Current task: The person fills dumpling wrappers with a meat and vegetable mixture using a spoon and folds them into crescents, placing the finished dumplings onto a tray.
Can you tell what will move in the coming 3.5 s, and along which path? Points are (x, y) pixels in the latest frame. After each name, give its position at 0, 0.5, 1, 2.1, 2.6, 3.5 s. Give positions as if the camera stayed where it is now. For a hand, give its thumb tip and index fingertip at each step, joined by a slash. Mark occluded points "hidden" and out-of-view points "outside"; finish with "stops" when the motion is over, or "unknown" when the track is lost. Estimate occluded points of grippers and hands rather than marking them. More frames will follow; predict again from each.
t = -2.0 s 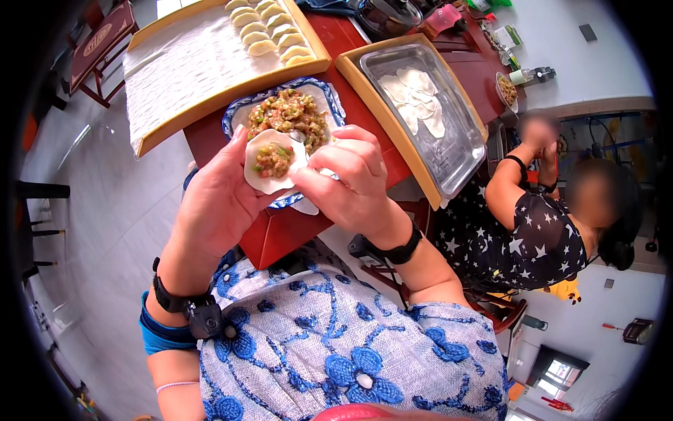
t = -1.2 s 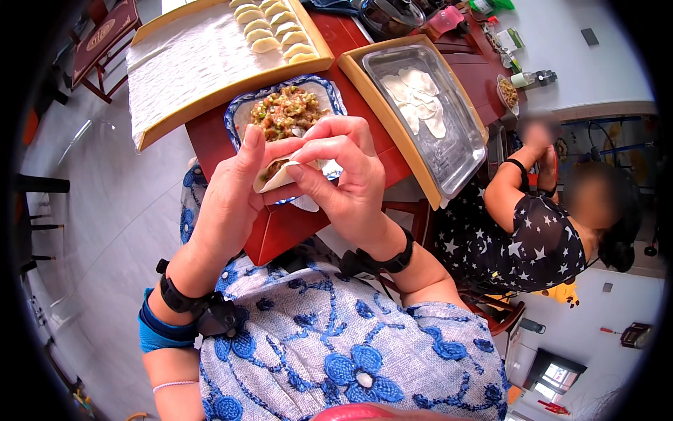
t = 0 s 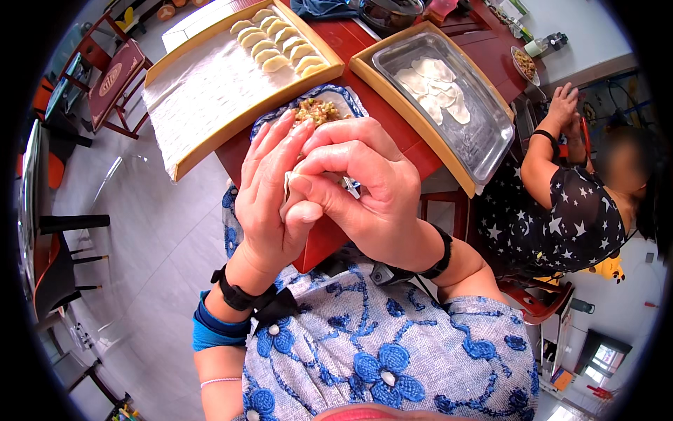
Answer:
filled dumpling wrapper: (289, 189) (272, 183) (271, 184) hidden (310, 166) (284, 86)
left hand: (325, 200)/(302, 131) (230, 200)/(263, 117) (222, 238)/(245, 131) (281, 161)/(298, 115) (308, 171)/(305, 149) (278, 74)/(275, 72)
right hand: (299, 182)/(309, 167) (304, 206)/(303, 165) (300, 197)/(289, 143) (299, 161)/(284, 157) (356, 109)/(279, 125) (417, 144)/(411, 139)

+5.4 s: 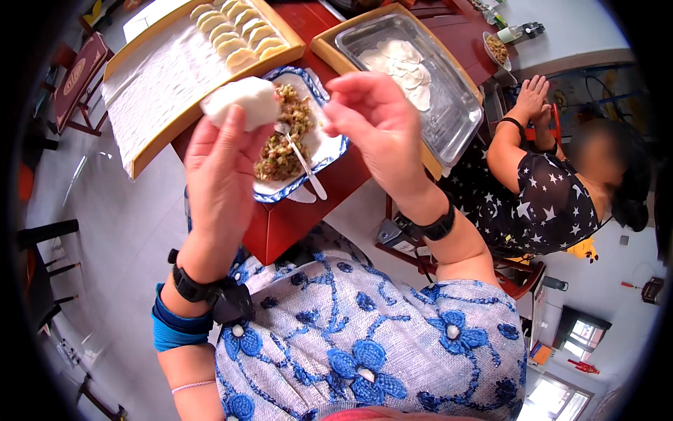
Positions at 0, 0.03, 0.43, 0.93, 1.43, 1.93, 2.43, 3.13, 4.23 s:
round white dumpling wrapper: (241, 103) (227, 103) (207, 125) (207, 143) (218, 158) (215, 160) (219, 147) (226, 145) (225, 150)
metal spoon: (301, 160) (301, 160) (292, 155) (317, 155) (350, 156) (338, 155) (347, 141) (332, 151) (338, 148)
left hand: (229, 114)/(240, 92) (216, 117)/(226, 93) (200, 129)/(204, 104) (204, 141)/(208, 123) (214, 160)/(217, 139) (209, 160)/(216, 138) (213, 146)/(220, 127) (220, 143)/(227, 124) (219, 150)/(224, 131)
right hand: (332, 117)/(335, 91) (340, 120)/(344, 94) (314, 185)/(298, 169) (339, 155)/(334, 149) (369, 147)/(361, 147) (372, 147)/(360, 145) (372, 145)/(365, 137) (359, 137)/(349, 140) (363, 139)/(353, 139)

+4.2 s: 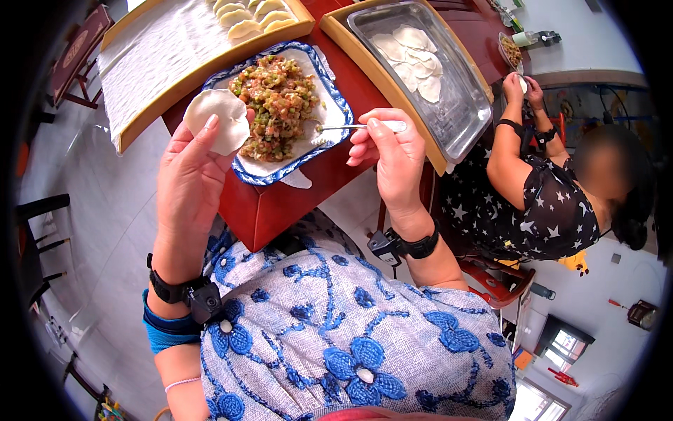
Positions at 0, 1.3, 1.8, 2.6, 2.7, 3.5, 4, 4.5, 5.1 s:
round white dumpling wrapper: (218, 120) (221, 121) (227, 115) (223, 112) (225, 112) (238, 109) (249, 109) stops
metal spoon: (345, 127) (335, 125) (361, 100) (351, 103) (359, 101) (363, 85) (268, 134) (274, 133) (304, 113)
left hand: (210, 119)/(219, 99) (200, 118)/(221, 98) (202, 112)/(221, 93) (199, 109)/(221, 92) unknown
right hand: (374, 120)/(363, 119) (366, 116)/(355, 115) (408, 99)/(392, 95) (384, 96)/(372, 95) (392, 95)/(380, 94) (415, 85)/(399, 80) (293, 183)/(281, 166) (302, 174)/(289, 163) (337, 165)/(340, 152)

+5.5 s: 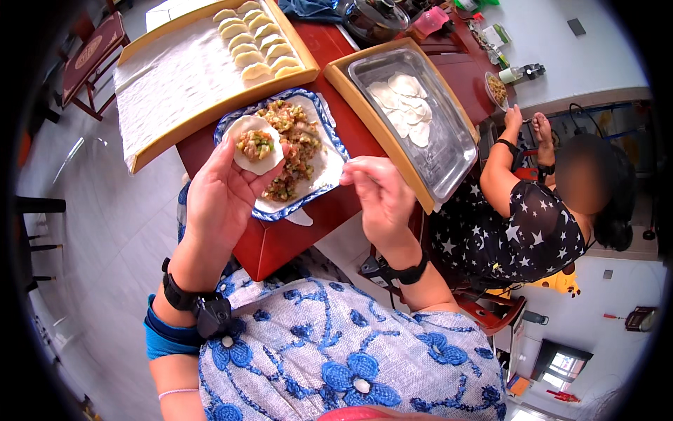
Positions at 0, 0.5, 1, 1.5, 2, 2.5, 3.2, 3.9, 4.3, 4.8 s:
round white dumpling wrapper: (254, 144) (259, 150) (258, 158) (278, 179) (289, 191) (286, 194) (293, 173) (279, 205) (285, 193) (313, 182)
metal spoon: (327, 153) (302, 158) (337, 135) hidden hidden hidden hidden hidden hidden (322, 168)
left hand: (226, 136)/(257, 124) (231, 141)/(258, 133) (230, 143)/(263, 136) (236, 150)/(278, 149) (272, 166)/(296, 161) (256, 158)/(293, 147) (299, 203)/(245, 126) (314, 221)/(301, 136) (262, 240)/(288, 142) (286, 205)/(295, 117)
right hand: (353, 175)/(354, 165) (352, 167)/(341, 159) (388, 156)/(364, 154) (303, 202)/(300, 201) (296, 208)/(306, 197) (300, 187)/(305, 174) (326, 166)/(321, 156) (293, 206)/(299, 183) (298, 221)/(310, 124) (281, 201)/(270, 157)

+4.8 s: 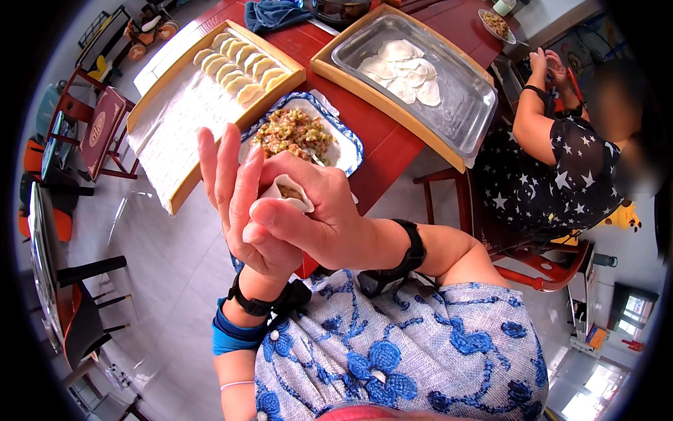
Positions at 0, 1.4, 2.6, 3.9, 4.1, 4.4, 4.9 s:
round white dumpling wrapper: (288, 195) (296, 174) (216, 109) (251, 106) stops
left hand: (262, 225)/(257, 143) (289, 182)/(278, 167) (211, 104)/(219, 99) (241, 96)/(238, 92) (241, 97)/(236, 96) (251, 107)/(241, 109) (203, 128)/(201, 126)
right hand: (258, 223)/(252, 183) (315, 125)/(262, 150) (419, 95)/(388, 101) (388, 138)/(388, 136) (387, 138)/(387, 135) (386, 138)/(386, 135) (399, 118)/(394, 118)

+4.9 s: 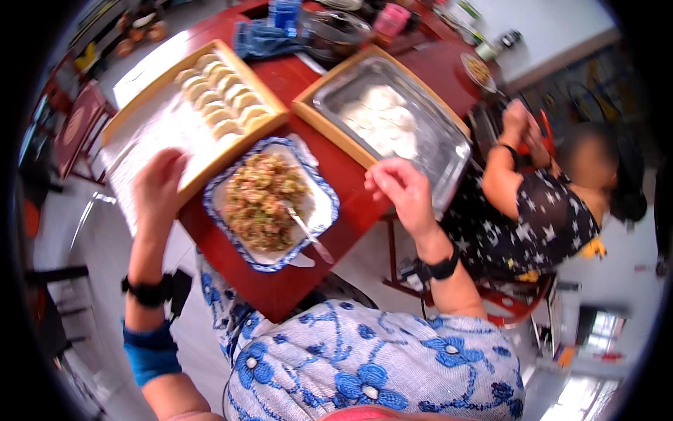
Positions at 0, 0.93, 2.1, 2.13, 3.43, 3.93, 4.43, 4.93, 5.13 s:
round white dumpling wrapper: hidden (397, 138) (220, 223) (221, 223) (238, 211) (249, 204) (246, 208) (236, 214) (240, 215)
metal spoon: (307, 232) (307, 232) (321, 203) (319, 210) (342, 189) (271, 230) (278, 227) (342, 192) (336, 192)
left hand: (183, 160)/(181, 157) (238, 257)/(243, 245) (208, 221)/(211, 205) (208, 221)/(211, 205) (221, 207)/(236, 190) (219, 202)/(241, 186) (217, 207)/(243, 188) (210, 211)/(236, 192) (214, 212)/(238, 194)
right hand: (378, 176)/(373, 175) (397, 132)/(400, 123) (327, 205)/(326, 196) (327, 211)/(326, 202) (379, 178)/(359, 181) (297, 263)/(284, 251) (314, 255)/(309, 242) (359, 189)/(352, 188) (361, 180)/(349, 185)

